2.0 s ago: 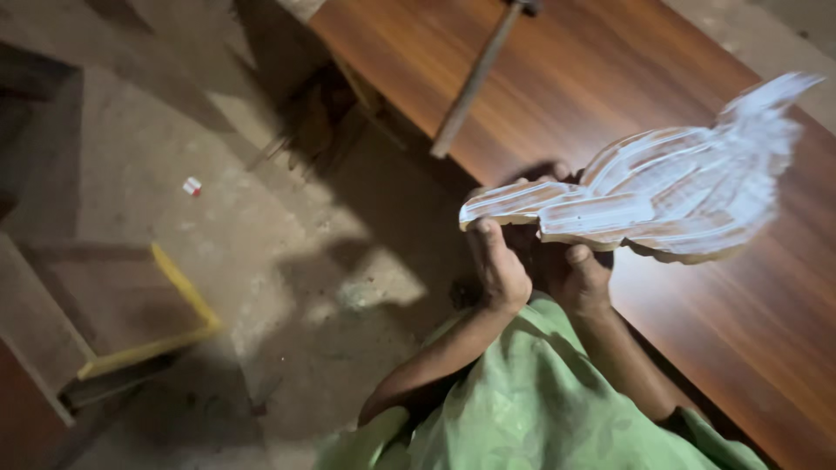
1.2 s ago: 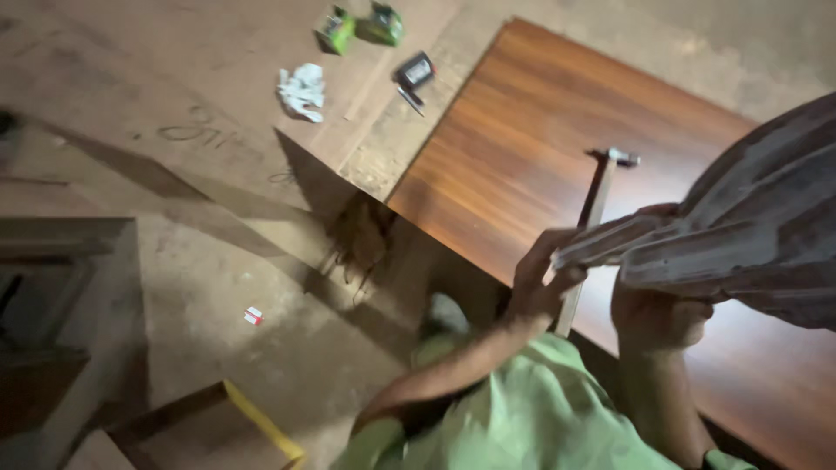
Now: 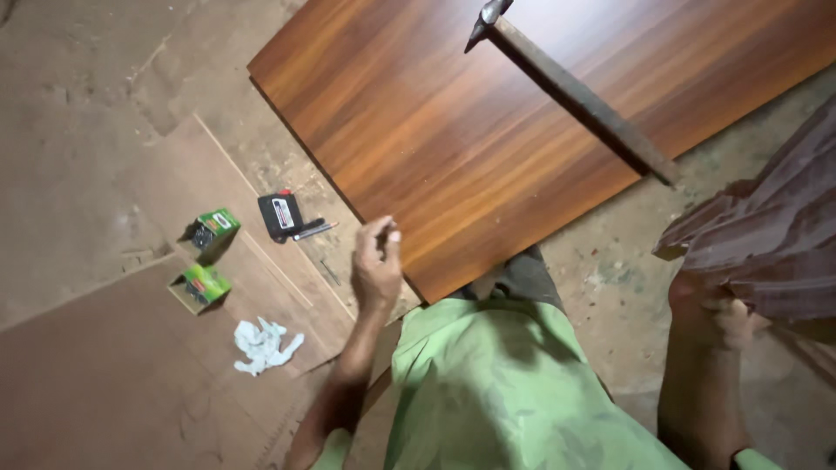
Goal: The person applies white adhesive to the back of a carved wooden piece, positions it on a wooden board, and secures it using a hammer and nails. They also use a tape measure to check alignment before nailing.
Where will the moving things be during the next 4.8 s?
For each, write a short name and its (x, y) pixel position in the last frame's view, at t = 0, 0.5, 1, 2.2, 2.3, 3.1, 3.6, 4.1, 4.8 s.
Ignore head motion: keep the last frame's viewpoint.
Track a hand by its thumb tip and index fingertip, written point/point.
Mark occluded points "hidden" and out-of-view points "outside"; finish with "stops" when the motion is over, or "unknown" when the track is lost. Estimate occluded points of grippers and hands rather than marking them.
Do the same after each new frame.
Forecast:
carved wooden floral ornament: (781, 242) (680, 287) (541, 173) (430, 147) (430, 148) (415, 138) (419, 134) (420, 135) (412, 138)
left hand: (395, 236)/(389, 222) (378, 217)/(351, 190) (362, 192)/(345, 171) (388, 101)/(361, 60) (387, 102)/(361, 61) (384, 95)/(363, 59) (385, 95)/(365, 59) (385, 95)/(363, 59) (374, 94)/(357, 59)
right hand: (715, 268)/(758, 218) (610, 283)/(668, 251) (508, 243)/(565, 175) (442, 203)/(457, 145) (442, 206)/(456, 146) (441, 195)/(458, 141) (452, 195)/(467, 135) (456, 197)/(469, 133) (446, 205)/(462, 145)

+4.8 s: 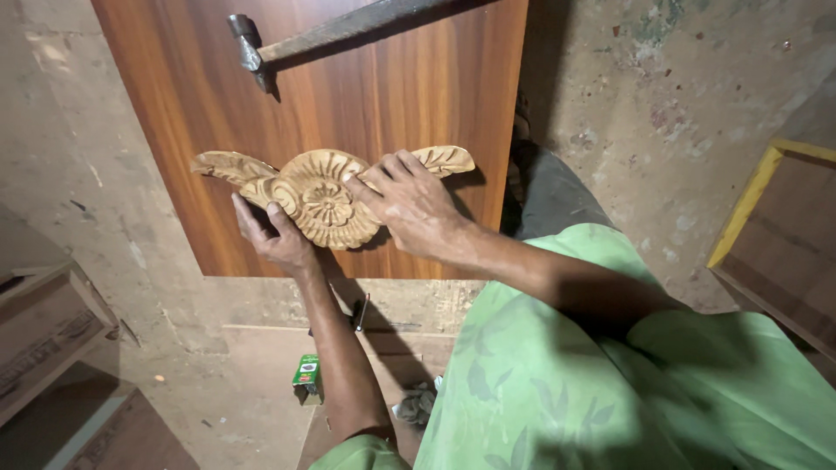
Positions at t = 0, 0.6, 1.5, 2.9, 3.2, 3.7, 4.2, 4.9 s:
left hand: (272, 203)/(235, 196) (278, 202)/(238, 194) (278, 208)/(235, 203) (274, 218)/(228, 223) (338, 265)/(303, 270) (429, 269)/(430, 265) (407, 349)/(402, 348) (403, 337)/(403, 337)
right hand: (401, 221)/(353, 173) (393, 217)/(356, 174) (384, 237)/(341, 194) (477, 111)/(457, 81) (486, 135)/(465, 117) (475, 156)/(450, 147) (467, 150)/(450, 136) (469, 134)/(453, 120)

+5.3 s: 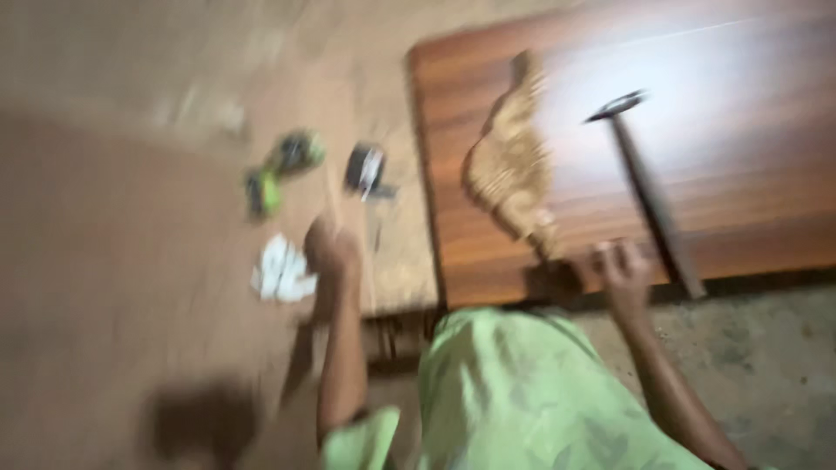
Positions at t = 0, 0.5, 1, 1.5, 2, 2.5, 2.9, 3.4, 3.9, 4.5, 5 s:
thin flat wooden strip: (333, 209) (528, 219) (487, 273) (488, 270) (490, 272) (488, 273) (488, 272) (482, 271) (463, 78) (466, 69) (468, 73)
left hand: (342, 233)/(333, 227) (510, 263)/(498, 223) (460, 264)/(453, 239) (444, 271)/(437, 263) (448, 274)/(437, 262) (451, 270)/(441, 258) (451, 271)/(440, 259) (438, 268)/(428, 257) (417, 79)/(404, 71) (424, 59)/(414, 54) (425, 71)/(413, 62)
right hand: (602, 247)/(600, 255) (523, 240)/(518, 228) (507, 293)/(504, 279) (498, 282)/(490, 261) (501, 289)/(492, 264) (587, 261)/(588, 241) (580, 266)/(579, 246) (487, 284)/(472, 259) (454, 80)/(449, 63) (467, 74)/(452, 52) (545, 86)/(554, 59)

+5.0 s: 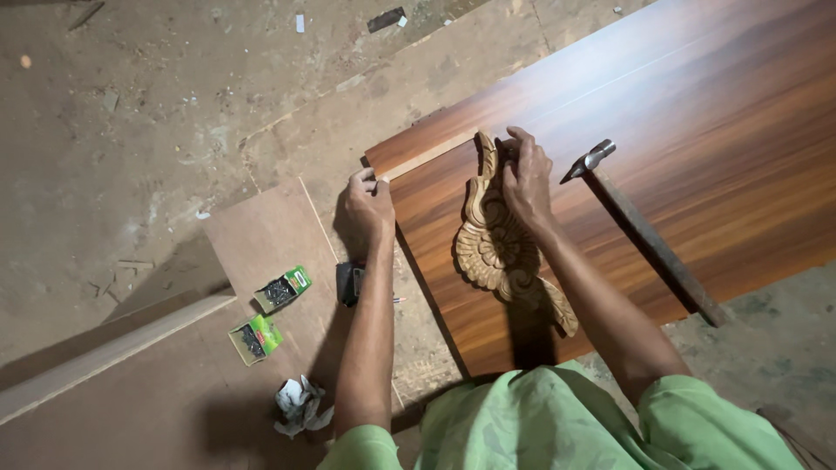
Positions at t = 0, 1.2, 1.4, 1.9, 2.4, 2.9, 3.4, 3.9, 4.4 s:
thin flat wooden strip: (427, 155) (609, 359) (589, 371) (584, 363) (581, 359) (635, 324) (511, 81) (463, 77) (460, 82)
left hand: (385, 177)/(370, 170) (467, 253)/(441, 233) (471, 256)/(444, 236) (474, 256)/(447, 236) (474, 255)/(443, 235) (469, 262)/(434, 245) (449, 255)/(412, 253) (450, 244)/(409, 243) (450, 243)/(410, 239)
right hand: (511, 159)/(512, 131) (617, 370)/(612, 360) (599, 382)/(594, 373) (592, 374)/(585, 358) (589, 370)/(584, 355) (650, 340)/(645, 320) (521, 59)/(512, 63) (454, 78)/(462, 82) (454, 91)/(461, 99)

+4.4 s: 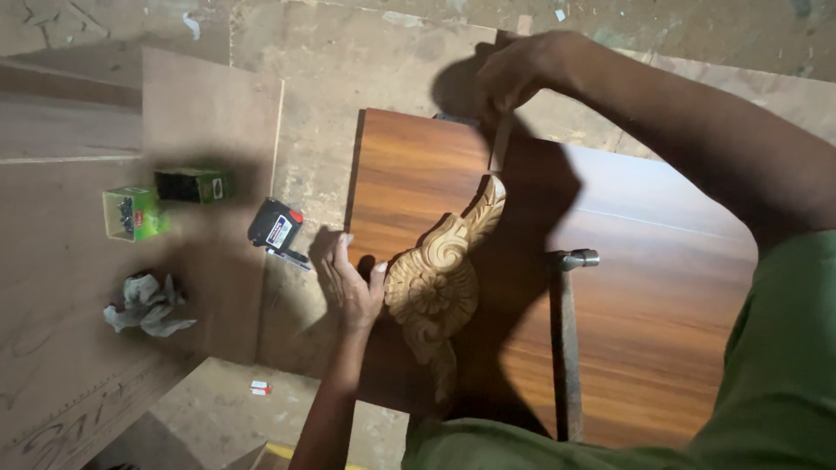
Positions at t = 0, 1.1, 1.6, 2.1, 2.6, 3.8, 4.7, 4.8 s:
carved wooden floral ornament: (432, 289) (437, 266) stops
left hand: (382, 261)/(343, 234) (504, 234)/(472, 195) (495, 230)/(474, 194) (495, 241)/(470, 204) (497, 244)/(471, 203) (498, 238)/(475, 198) (497, 238)/(475, 194) (498, 235)/(475, 191)
right hand: (494, 115)/(495, 128) (503, 116)/(513, 123) (500, 112)/(518, 119) (498, 119)/(520, 121) (495, 122)/(519, 122) (501, 117)/(511, 124) (502, 119)/(508, 133) (513, 116)/(508, 131)

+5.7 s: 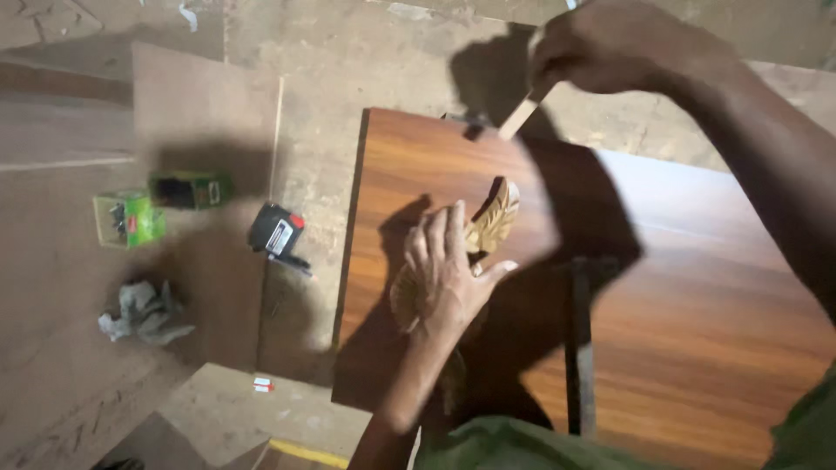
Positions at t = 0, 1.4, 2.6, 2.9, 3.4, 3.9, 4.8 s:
thin flat wooden strip: (533, 102) (434, 422) (436, 429) (436, 429) (437, 430) (437, 431) (391, 389)
left hand: (509, 268)/(456, 203) (391, 345)/(373, 310) (392, 349)/(375, 310) (392, 349)/(376, 310) (393, 349)/(377, 312) (390, 350)/(375, 316) (333, 365)/(333, 353)
right hand: (536, 76)/(531, 89) (433, 440)/(440, 429) (436, 443)/(440, 429) (437, 444)/(442, 429) (436, 443)/(442, 430) (435, 448)/(442, 434) (365, 416)/(362, 396)

